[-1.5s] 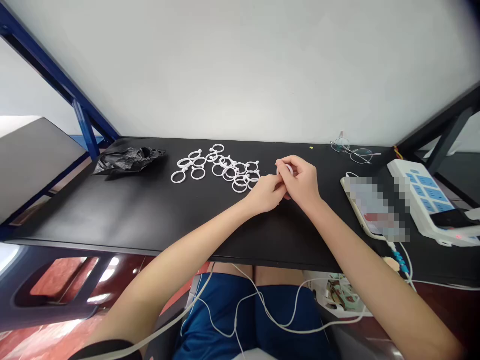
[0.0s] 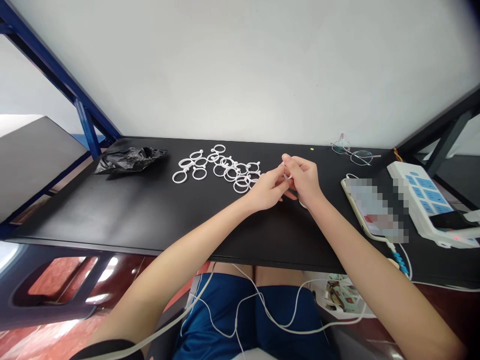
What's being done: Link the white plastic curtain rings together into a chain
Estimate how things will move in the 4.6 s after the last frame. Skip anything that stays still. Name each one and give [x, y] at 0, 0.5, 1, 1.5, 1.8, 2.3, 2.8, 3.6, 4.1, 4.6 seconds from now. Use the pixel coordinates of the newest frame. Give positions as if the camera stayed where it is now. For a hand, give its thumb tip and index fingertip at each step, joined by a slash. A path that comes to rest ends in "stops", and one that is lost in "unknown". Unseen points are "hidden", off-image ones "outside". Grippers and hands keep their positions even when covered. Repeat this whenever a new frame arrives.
white plastic curtain ring: [287, 176] [286, 167] [253, 151] [225, 151] [222, 156] hidden hidden hidden hidden hidden
white plastic curtain ring: hidden hidden hidden hidden hidden hidden [295, 174] [285, 176] [278, 178] hidden
left hand: [293, 180]/[298, 179] [292, 179]/[294, 183] [261, 159]/[263, 156] [243, 156]/[235, 150] [240, 155]/[232, 150] [242, 156]/[225, 150] [251, 161]/[244, 151] [274, 172]/[280, 170] stops
right hand: [283, 155]/[285, 173] [289, 151]/[281, 170] [301, 147]/[291, 160] [290, 155]/[286, 164] [292, 155]/[288, 164] [292, 162]/[291, 167] [288, 172]/[286, 170] [285, 179]/[279, 172] [277, 181]/[275, 177] [274, 174]/[272, 175]

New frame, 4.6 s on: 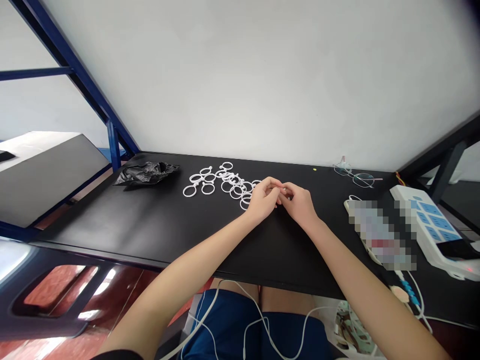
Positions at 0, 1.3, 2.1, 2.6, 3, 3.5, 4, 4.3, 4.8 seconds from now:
left hand: [278, 192]/[283, 188] [277, 184]/[280, 179] [269, 177]/[276, 176] [277, 183]/[283, 171] [278, 184]/[284, 168] [280, 188]/[284, 174] [280, 189]/[277, 193] [279, 187]/[273, 192] [279, 190]/[276, 197]
right hand: [278, 193]/[276, 194] [272, 196]/[274, 177] [282, 183]/[278, 173] [275, 181]/[279, 175] [276, 182]/[277, 179] [276, 183]/[277, 181] [272, 187]/[272, 186] stops

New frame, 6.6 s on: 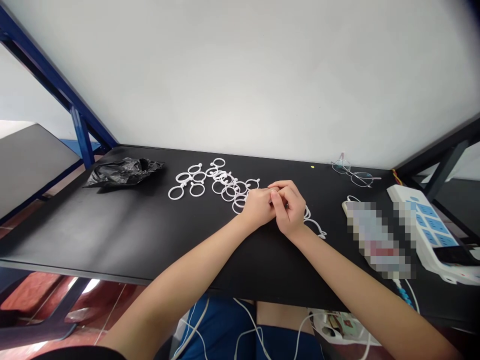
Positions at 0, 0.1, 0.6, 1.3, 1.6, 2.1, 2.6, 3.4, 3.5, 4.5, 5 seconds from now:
white plastic curtain ring: [302, 207] [302, 207] [302, 207] [302, 207] [302, 207] [302, 207] [302, 207] [302, 207] [293, 200] [292, 197] [296, 192]
left hand: [281, 198]/[275, 207] [281, 198]/[275, 207] [281, 197]/[277, 206] [279, 196]/[273, 205] [279, 194]/[274, 205] [279, 190]/[274, 199] [271, 193]/[267, 195] [277, 195]/[269, 194] [277, 194]/[269, 193] [288, 198]/[285, 201] [293, 208]/[290, 208]
right hand: [274, 193]/[275, 205] [275, 193]/[276, 205] [275, 193]/[275, 204] [275, 192]/[273, 202] [275, 195]/[273, 203] [279, 191]/[277, 193] [279, 186]/[278, 182] [293, 175]/[294, 182] [288, 179]/[291, 185] [283, 197]/[288, 198] [294, 193]/[301, 191]

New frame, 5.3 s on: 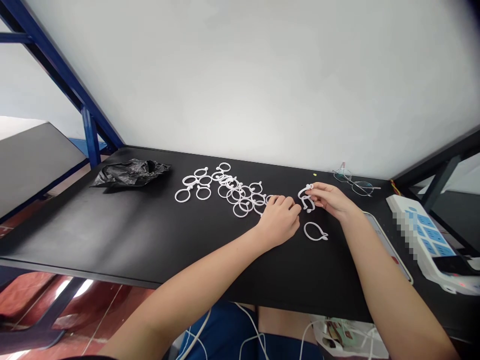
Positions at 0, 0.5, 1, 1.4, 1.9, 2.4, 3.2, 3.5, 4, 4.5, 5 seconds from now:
white plastic curtain ring: [305, 193] [317, 179] [310, 195] [307, 201] [314, 210] [328, 205] [299, 188] [304, 185] [310, 192] [296, 188] [298, 186]
white plastic curtain ring: [308, 204] [301, 185] [304, 206] [306, 217] [312, 226] [301, 204] [304, 224] stops
left hand: [298, 215]/[295, 215] [298, 216]/[297, 215] [303, 215]/[300, 209] [307, 213]/[300, 215] [306, 216]/[305, 214] [296, 206]/[301, 202] [297, 220]/[303, 210] [299, 219]/[302, 218] [303, 217]/[306, 216] [296, 205]/[301, 201] [297, 201]/[296, 197]
right hand: [304, 192]/[307, 190] [317, 180]/[315, 178] [305, 183]/[311, 199] [298, 191]/[305, 212] [307, 197]/[315, 220] [325, 192]/[335, 216] [302, 179]/[295, 182] [306, 176]/[309, 182] [311, 175]/[309, 180] [301, 180]/[297, 178] [299, 183]/[299, 183]

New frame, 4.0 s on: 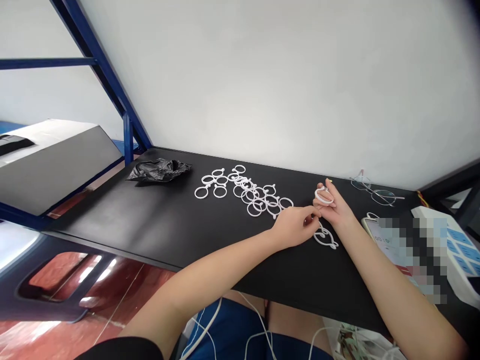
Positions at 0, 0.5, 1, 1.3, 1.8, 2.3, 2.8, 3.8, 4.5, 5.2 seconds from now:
white plastic curtain ring: [324, 196] [309, 191] [311, 189] [307, 188] [308, 199] [306, 200] [307, 201] [306, 203] [305, 200] [307, 209]
left hand: [316, 220]/[319, 220] [309, 208]/[315, 204] [310, 204]/[309, 200] [308, 199]/[300, 187] [316, 200]/[311, 198] [314, 201]/[307, 200] [318, 203]/[310, 205] [316, 203]/[307, 208] [315, 205]/[309, 194] [298, 207]/[308, 205]
right hand: [325, 179]/[324, 185] [315, 184]/[311, 183] [313, 187]/[313, 187] [315, 185]/[315, 187] [311, 189]/[314, 195] [308, 188]/[305, 192] [309, 190]/[306, 195] [308, 192]/[310, 199] [318, 176]/[310, 185] [321, 178]/[313, 180]

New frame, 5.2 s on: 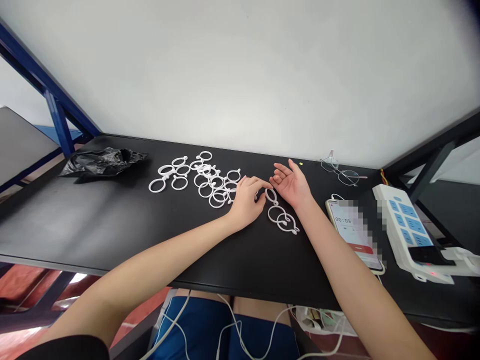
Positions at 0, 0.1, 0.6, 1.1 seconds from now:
left hand: [262, 194]/[272, 191] [259, 193]/[271, 192] [272, 216]/[280, 220] [283, 222]/[277, 221]

